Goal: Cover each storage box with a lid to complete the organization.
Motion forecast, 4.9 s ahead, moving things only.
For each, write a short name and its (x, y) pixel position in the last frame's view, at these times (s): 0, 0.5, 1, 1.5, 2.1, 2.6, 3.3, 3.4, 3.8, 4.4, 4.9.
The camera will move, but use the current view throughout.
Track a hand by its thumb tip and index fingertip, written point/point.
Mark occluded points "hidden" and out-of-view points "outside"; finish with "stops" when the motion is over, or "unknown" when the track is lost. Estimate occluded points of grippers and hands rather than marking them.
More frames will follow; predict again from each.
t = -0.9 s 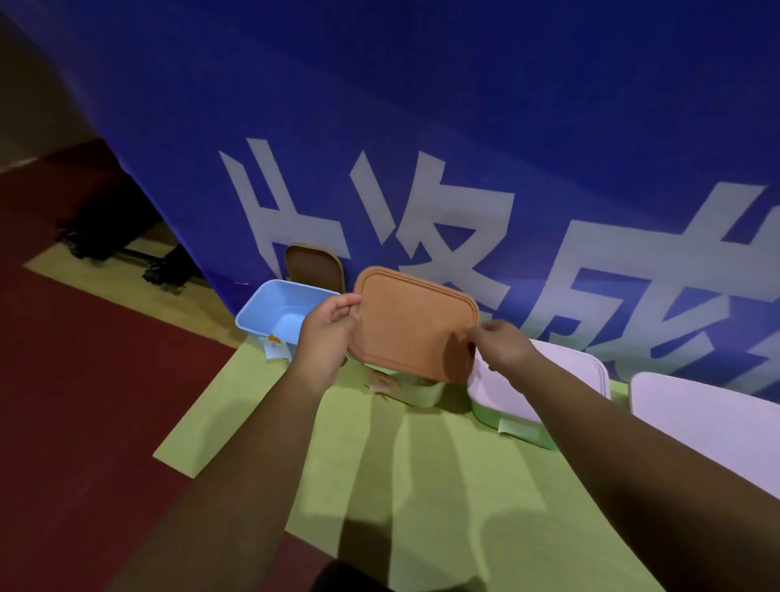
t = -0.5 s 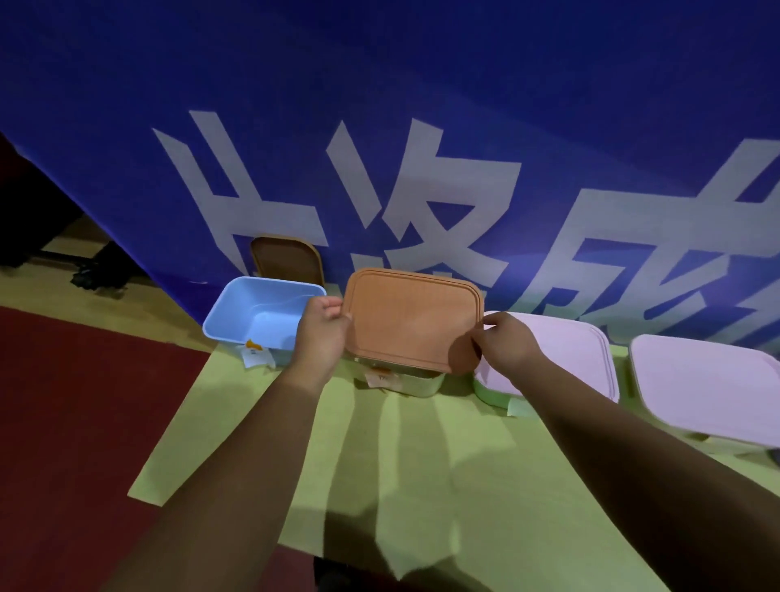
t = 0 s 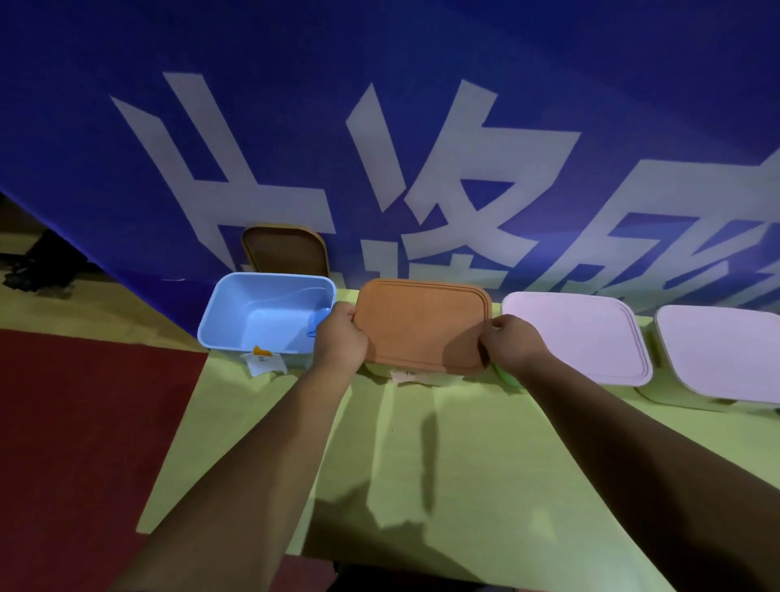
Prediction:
tan brown lid: (286, 258) (286, 258) (286, 258) (286, 258) (282, 258) (251, 261) (278, 305) (277, 305) (281, 311) stops
left hand: (353, 330)/(359, 314) (350, 338)/(360, 313) (328, 325)/(327, 310) (254, 271)/(259, 258) (246, 245)/(251, 244) (210, 252)/(215, 250) (201, 312)/(203, 319) (203, 317)/(202, 319) (210, 313)/(207, 306) (215, 312)/(211, 315) (216, 317)/(210, 308)
right hand: (488, 325)/(484, 336) (482, 327)/(481, 338) (458, 299)/(461, 297) (337, 264)/(342, 245) (303, 249)/(297, 245) (262, 252)/(262, 251) (326, 300)/(327, 304) (325, 303)/(325, 308) (325, 305)/(327, 316) (328, 308)/(334, 313) (323, 310)/(328, 318)

